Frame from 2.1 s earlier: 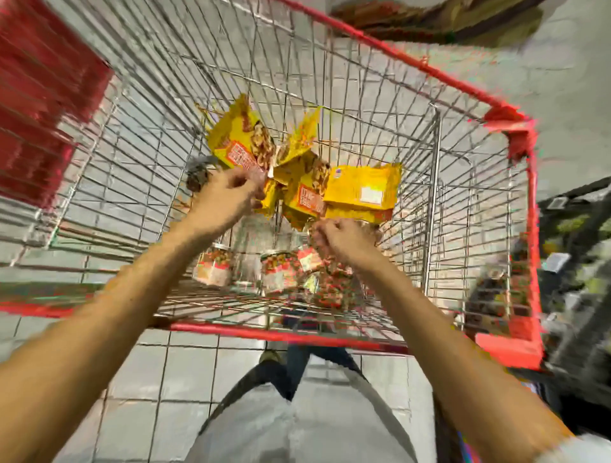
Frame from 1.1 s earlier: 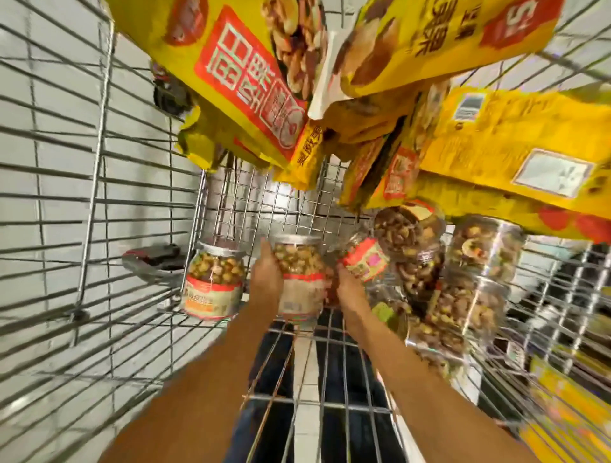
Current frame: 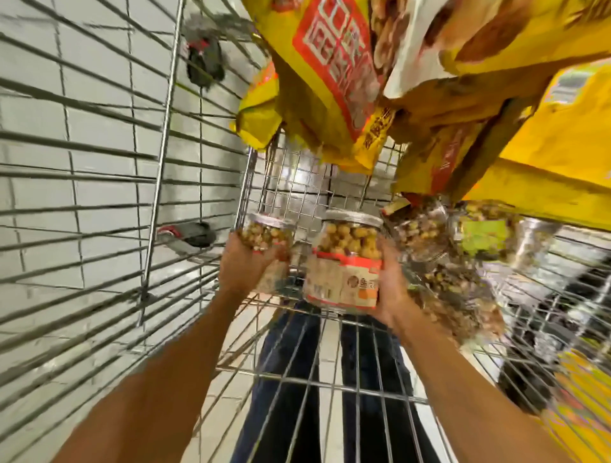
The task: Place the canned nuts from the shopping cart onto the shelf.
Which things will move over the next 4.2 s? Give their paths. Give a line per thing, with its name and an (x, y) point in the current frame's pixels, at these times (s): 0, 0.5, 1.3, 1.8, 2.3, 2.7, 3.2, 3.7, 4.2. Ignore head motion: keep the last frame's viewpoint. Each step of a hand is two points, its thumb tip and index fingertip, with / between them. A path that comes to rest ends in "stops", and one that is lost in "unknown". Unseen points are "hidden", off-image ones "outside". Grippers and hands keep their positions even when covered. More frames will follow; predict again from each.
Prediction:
large jar of coated peanuts: (264, 250) (316, 215) hidden hidden hidden hidden hidden hidden hidden
large jar of coated peanuts: (346, 262) (453, 250) hidden hidden hidden hidden hidden hidden hidden
left hand: (281, 244)/(255, 239) (293, 162)/(338, 204) unknown
right hand: (380, 235)/(334, 246) (530, 204)/(465, 229) unknown

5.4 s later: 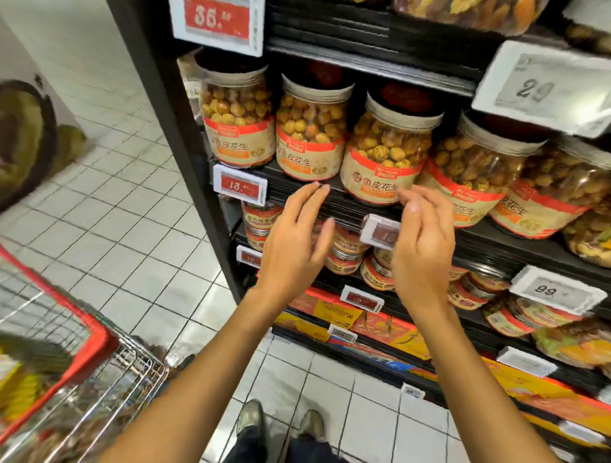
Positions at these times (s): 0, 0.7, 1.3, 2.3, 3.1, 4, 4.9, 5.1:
small red-labelled cashew jar: hidden hidden outside outside outside outside (282, 271) (285, 264)
small red-labelled cashew jar: hidden hidden outside outside outside (92, 397) (347, 293) (343, 305)
left hand: (323, 223)/(319, 195) outside outside outside outside outside (276, 250)/(281, 241) (287, 257)/(280, 240)
right hand: (405, 206)/(389, 198) outside outside outside outside (165, 360)/(63, 423) (372, 280)/(344, 267) (366, 290)/(339, 277)

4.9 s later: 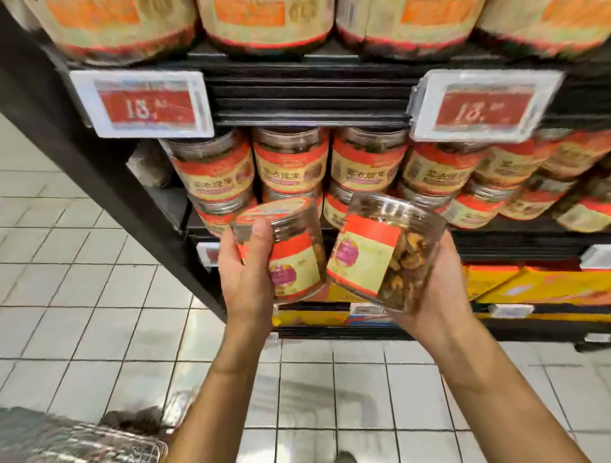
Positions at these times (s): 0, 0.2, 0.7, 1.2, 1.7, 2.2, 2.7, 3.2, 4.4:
small red-labelled cashew jar: (282, 250) (283, 238) (298, 216) (296, 212) (296, 211) (292, 195) stops
small red-labelled cashew jar: (385, 251) (381, 271) (392, 292) (397, 290) (389, 286) (393, 268) (320, 250) (327, 235) (295, 167)
left hand: (262, 218)/(262, 207) (286, 222)/(261, 206) (311, 212)/(271, 185) (314, 212)/(265, 185) (311, 272)/(295, 240) (315, 249)/(305, 217) (321, 232)/(306, 207) (227, 224)/(279, 203) (254, 193)/(260, 166)
right hand: (420, 216)/(374, 212) (412, 236)/(369, 230) (425, 251)/(382, 260) (431, 253)/(385, 260) (424, 246)/(377, 254) (420, 233)/(385, 239) (389, 204)/(316, 212) (358, 231)/(330, 209) (329, 215)/(320, 184)

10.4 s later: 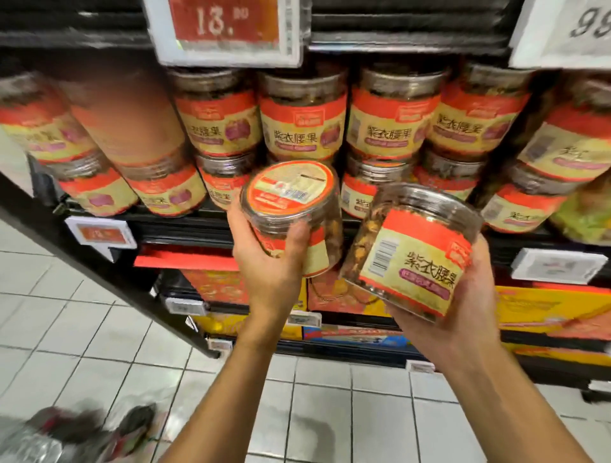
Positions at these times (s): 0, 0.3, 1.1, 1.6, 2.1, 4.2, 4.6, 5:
small red-labelled cashew jar: hidden hidden hidden (305, 224) (305, 139) hidden hidden hidden

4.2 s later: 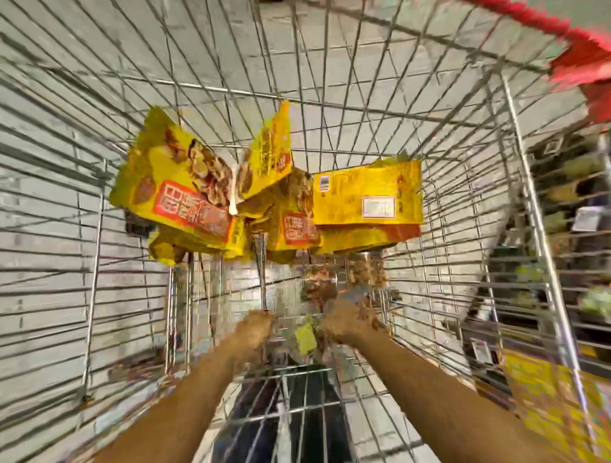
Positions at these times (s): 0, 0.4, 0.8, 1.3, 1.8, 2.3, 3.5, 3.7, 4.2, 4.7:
small red-labelled cashew jar: (320, 284) (320, 284) (320, 284) (313, 280) (293, 282) outside outside outside outside outside
small red-labelled cashew jar: hidden hidden (306, 297) (371, 279) (373, 240) hidden outside outside outside outside

